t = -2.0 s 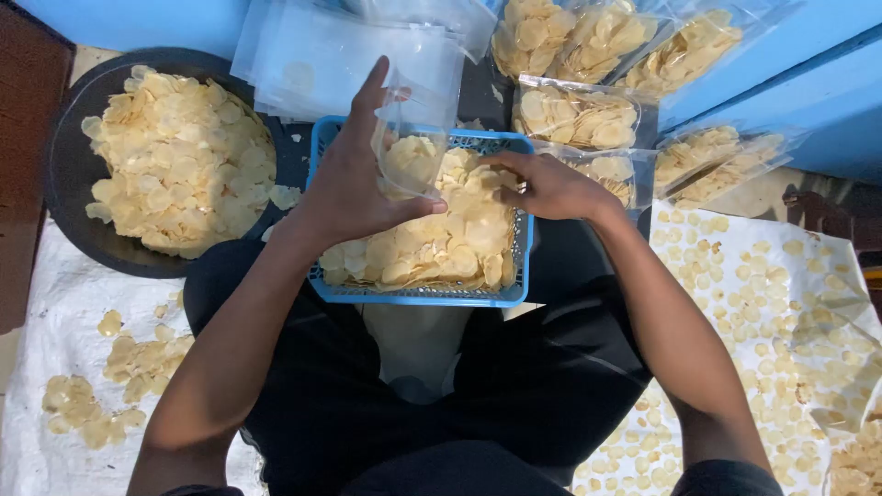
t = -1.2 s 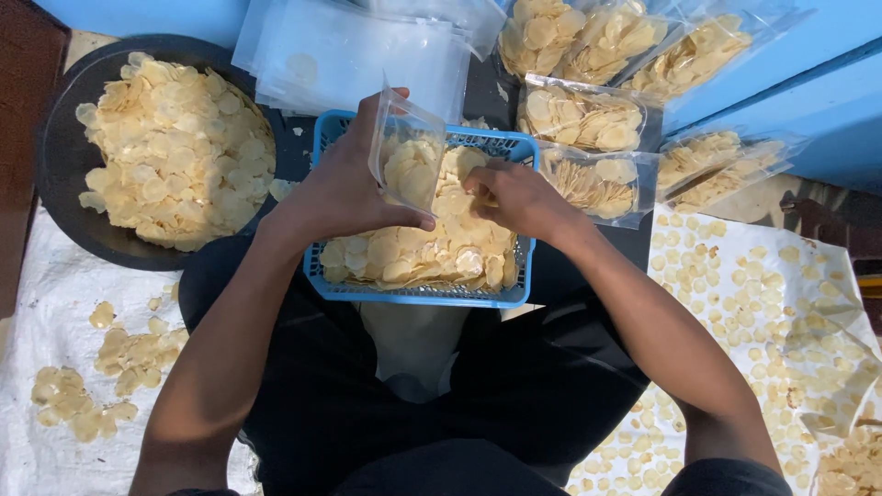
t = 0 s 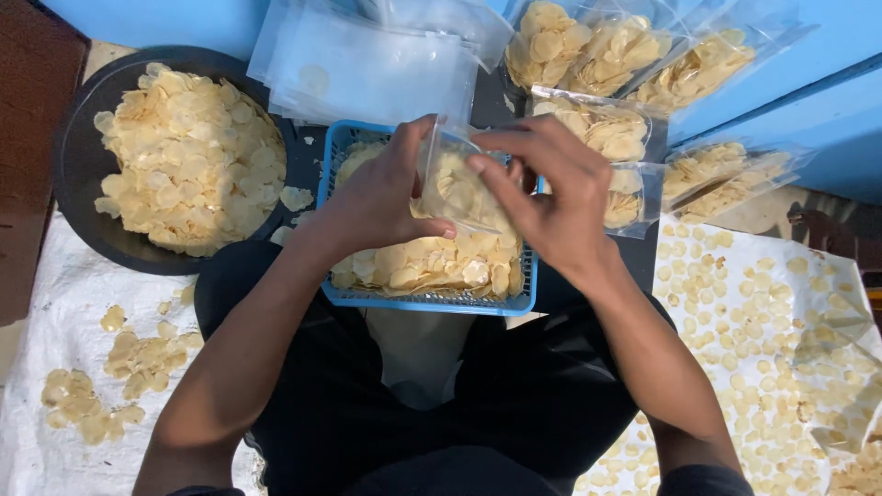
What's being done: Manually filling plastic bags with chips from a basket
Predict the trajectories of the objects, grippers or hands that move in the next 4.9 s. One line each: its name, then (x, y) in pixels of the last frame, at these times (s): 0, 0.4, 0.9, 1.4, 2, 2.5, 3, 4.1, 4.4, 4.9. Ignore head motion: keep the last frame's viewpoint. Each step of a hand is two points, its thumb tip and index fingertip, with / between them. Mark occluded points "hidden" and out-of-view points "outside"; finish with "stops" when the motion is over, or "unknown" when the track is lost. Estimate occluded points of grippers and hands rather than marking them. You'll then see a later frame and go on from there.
clear plastic bag: (462, 182) (474, 160) (458, 151) (475, 191) (433, 178) (412, 175) (428, 175) (436, 179) (429, 176) (426, 170)
left hand: (455, 237)/(436, 123) (447, 212)/(430, 127) (452, 193)/(400, 152) (478, 262)/(446, 196) (458, 245)/(420, 119) (429, 248)/(388, 111) (443, 245)/(399, 112) (449, 249)/(414, 118) (449, 244)/(403, 121) (443, 236)/(398, 115)
right hand: (475, 160)/(478, 145) (545, 109)/(546, 99) (510, 165)/(505, 138) (504, 179)/(502, 125) (510, 160)/(502, 160) (488, 233)/(465, 202) (500, 197)/(498, 186) (504, 119)/(494, 109) (519, 185)/(521, 185) (524, 172)/(530, 166)

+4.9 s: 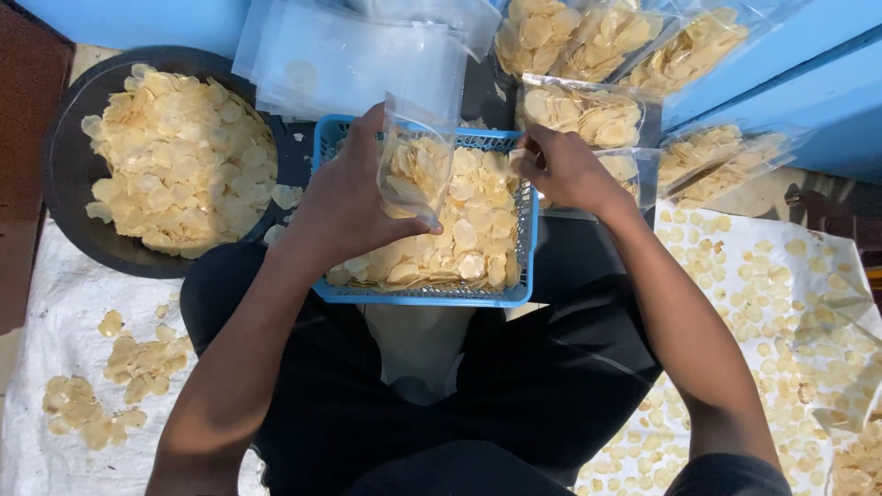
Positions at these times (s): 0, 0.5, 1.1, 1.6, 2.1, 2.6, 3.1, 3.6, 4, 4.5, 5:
right hand: (517, 162)/(522, 156) (514, 152)/(515, 146) (479, 137)/(465, 113) (503, 165)/(490, 163) (471, 195)/(454, 183) (469, 187)/(472, 186) (455, 145)/(467, 126) (472, 162)/(475, 160) (482, 185)/(478, 182) (495, 191)/(506, 196) (497, 189)/(500, 187)

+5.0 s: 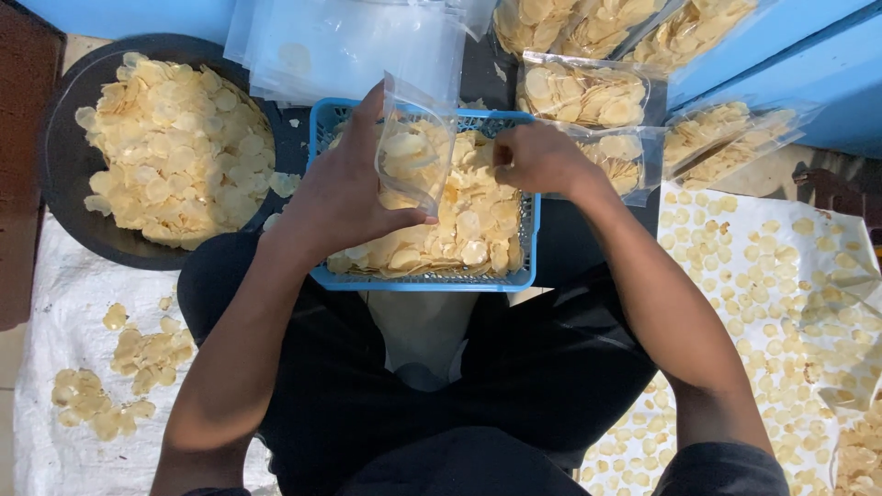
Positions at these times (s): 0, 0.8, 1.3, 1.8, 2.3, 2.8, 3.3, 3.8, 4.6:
small bunch of chips: hidden (492, 121) (479, 150) (497, 116) (415, 145) hidden hidden hidden hidden
right hand: (499, 172)/(502, 170) (492, 103)/(490, 103) (500, 152)/(494, 158) (491, 110)/(506, 83) (410, 118)/(416, 109) (513, 155)/(506, 154) (498, 177)/(496, 160) (500, 183)/(499, 166) (491, 186)/(498, 182)

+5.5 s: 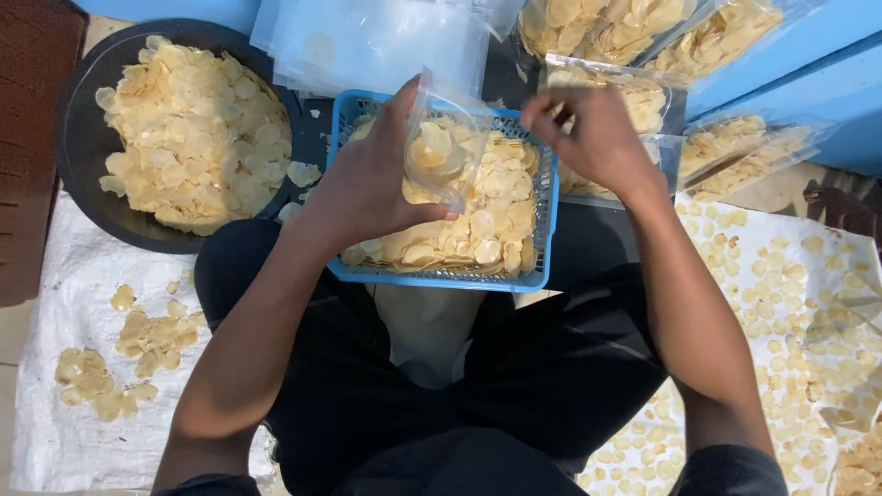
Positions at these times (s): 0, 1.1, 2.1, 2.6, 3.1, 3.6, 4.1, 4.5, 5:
clear plastic bag: (445, 145) (441, 142) (448, 143) (406, 93) (386, 88) (399, 99) (432, 107) stops
left hand: (455, 216)/(425, 79) (453, 216)/(415, 75) (458, 214)/(424, 79) (449, 146)/(362, 34) (428, 138)/(329, 36) (441, 153)/(344, 39) (459, 171)/(388, 52) (456, 175)/(387, 53) (453, 178)/(388, 56)
right hand: (535, 121)/(523, 126) (497, 184)/(501, 191) (550, 93)/(526, 82) (476, 251)/(459, 178) (439, 221)/(435, 164) (519, 143)/(500, 138) (499, 186)/(483, 160) (510, 185)/(519, 148) (530, 177)/(514, 182)

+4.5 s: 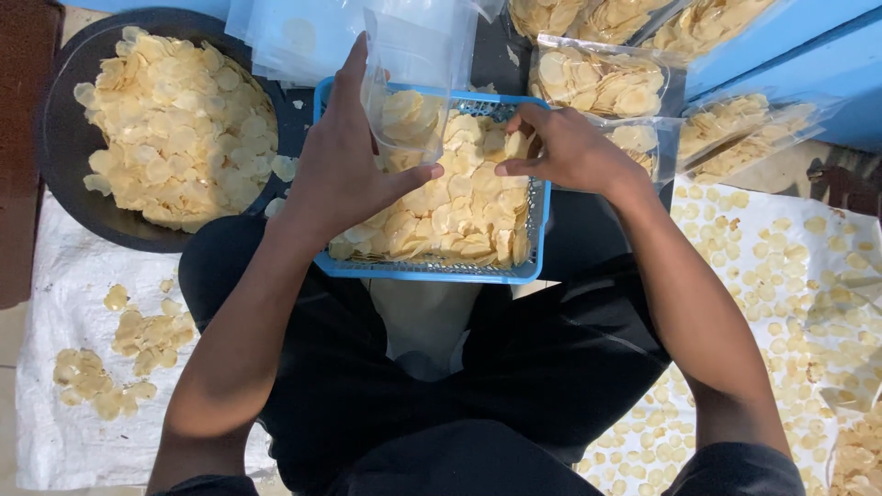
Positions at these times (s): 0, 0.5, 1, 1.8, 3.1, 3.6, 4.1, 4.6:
clear plastic bag: (408, 99) (406, 101) (409, 104) (421, 117) (419, 114) (419, 116) (388, 78) (399, 93)
left hand: (441, 168)/(361, 40) (438, 172)/(363, 43) (441, 176)/(369, 44) (445, 187)/(381, 52) (445, 188)/(379, 52) (443, 192)/(374, 54) (424, 130)/(331, 21) (436, 153)/(349, 45)
right hand: (501, 175)/(509, 136) (521, 166)/(505, 172) (493, 188)/(485, 176) (532, 54)/(513, 43) (511, 81)/(506, 84) (471, 90)/(455, 51) (463, 199)/(456, 187) (489, 168)/(495, 155)

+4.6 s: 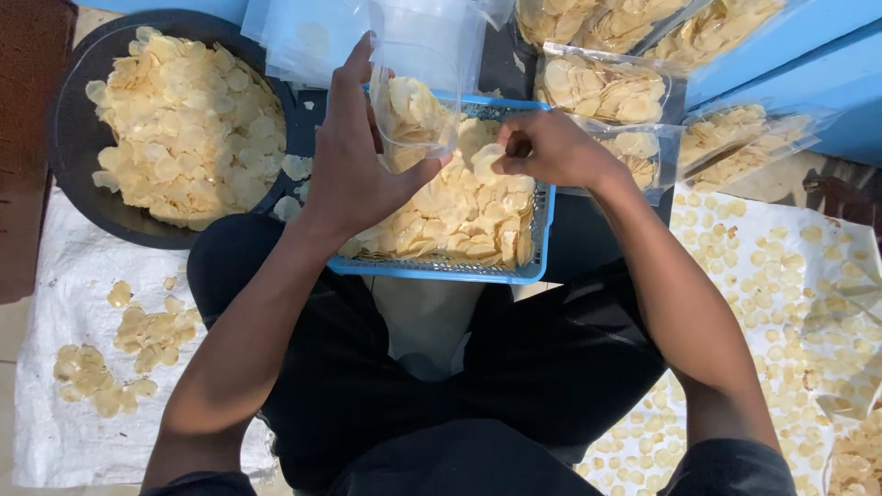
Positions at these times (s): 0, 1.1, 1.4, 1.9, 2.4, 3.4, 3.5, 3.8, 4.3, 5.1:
clear plastic bag: (415, 94) (444, 123) (444, 121) (396, 84) (412, 94) (453, 128) (448, 124) (423, 109) (422, 108) (452, 129)
left hand: (449, 153)/(370, 46) (462, 189)/(411, 63) (460, 185)/(400, 58) (431, 130)/(339, 29) (442, 146)/(362, 44) (463, 189)/(412, 60) (464, 180)/(404, 53) (452, 153)/(377, 42) (451, 159)/(376, 47) (462, 192)/(415, 61)
right hand: (496, 170)/(502, 157) (473, 98)/(471, 71) (545, 54)/(536, 59) (458, 199)/(439, 165) (502, 146)/(492, 141) (566, 52)/(551, 60) (550, 69)/(548, 76) (482, 175)/(488, 163) (495, 149)/(506, 153) (548, 58)/(556, 35)

